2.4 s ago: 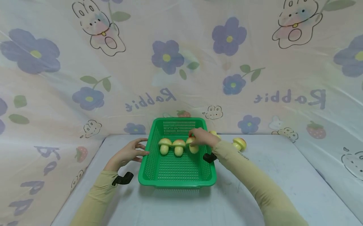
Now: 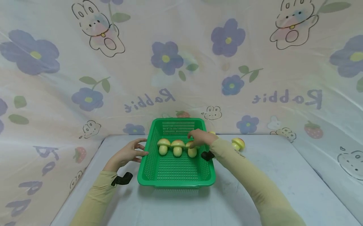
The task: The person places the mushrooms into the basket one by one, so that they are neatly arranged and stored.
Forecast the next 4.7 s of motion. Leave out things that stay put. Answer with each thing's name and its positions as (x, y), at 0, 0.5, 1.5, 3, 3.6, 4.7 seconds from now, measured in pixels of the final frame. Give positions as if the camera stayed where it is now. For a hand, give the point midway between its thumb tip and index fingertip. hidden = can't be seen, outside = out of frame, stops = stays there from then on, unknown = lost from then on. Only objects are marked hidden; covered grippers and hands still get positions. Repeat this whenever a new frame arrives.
right hand: (190, 144) (193, 138) (216, 128) (243, 139) (241, 141) (237, 141)

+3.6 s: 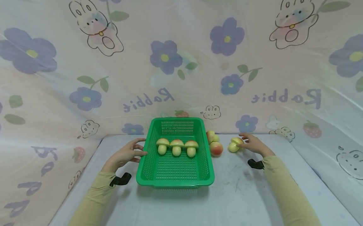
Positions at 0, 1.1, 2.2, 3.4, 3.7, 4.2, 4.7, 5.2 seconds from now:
yellow toy mushroom with reddish cap: (235, 145) (235, 145) (238, 146) (218, 133) (207, 136) (189, 138) (176, 144) (169, 151)
right hand: (240, 140) (236, 141) (240, 142) (220, 131) (207, 133) (188, 136) (174, 141) (167, 149)

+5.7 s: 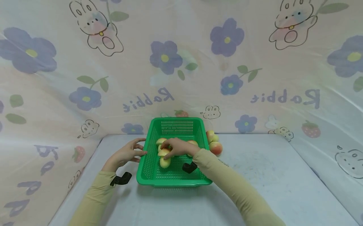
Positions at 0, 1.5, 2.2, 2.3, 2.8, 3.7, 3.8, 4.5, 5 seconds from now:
yellow toy mushroom with reddish cap: (165, 158) (160, 163) stops
right hand: (163, 155) (160, 160) (162, 160) (162, 160) (165, 157) (185, 138) (191, 134) (218, 135) (221, 142)

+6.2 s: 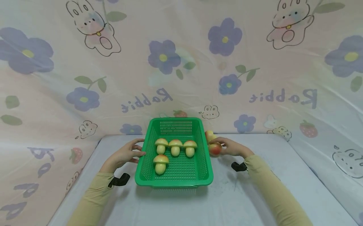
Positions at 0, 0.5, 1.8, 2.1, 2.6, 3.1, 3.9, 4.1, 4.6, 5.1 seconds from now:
yellow toy mushroom with reddish cap: (215, 149) (216, 149) (218, 151) (222, 151) (226, 147) (224, 137) (202, 141) (197, 144) (187, 147) (181, 154)
right hand: (216, 149) (218, 149) (219, 152) (221, 151) (225, 147) (224, 136) (201, 140) (196, 142) (184, 147) (180, 152)

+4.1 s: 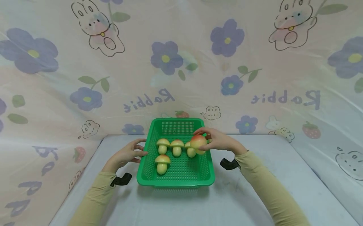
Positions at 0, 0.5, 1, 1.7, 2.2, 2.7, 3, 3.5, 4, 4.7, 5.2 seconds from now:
yellow toy mushroom with reddish cap: (199, 144) (188, 147) (182, 154) (179, 160) (179, 163) (177, 162) (176, 163) (180, 162) stops
right hand: (197, 142) (185, 147) (181, 152) (178, 156) (179, 162) (178, 160) (177, 157) (180, 155) (183, 149) (202, 125) (214, 127)

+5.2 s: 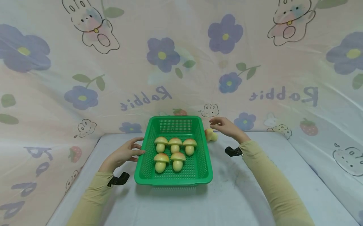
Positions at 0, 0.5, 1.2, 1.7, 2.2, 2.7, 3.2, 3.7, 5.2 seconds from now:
yellow toy mushroom with reddish cap: (210, 134) (210, 134) (210, 134) (210, 134) (210, 134) (211, 137) (214, 140) (221, 140) (205, 140)
right hand: (212, 124) (213, 132) (212, 132) (210, 133) (210, 135) (212, 137) (215, 140) (222, 139) (205, 139)

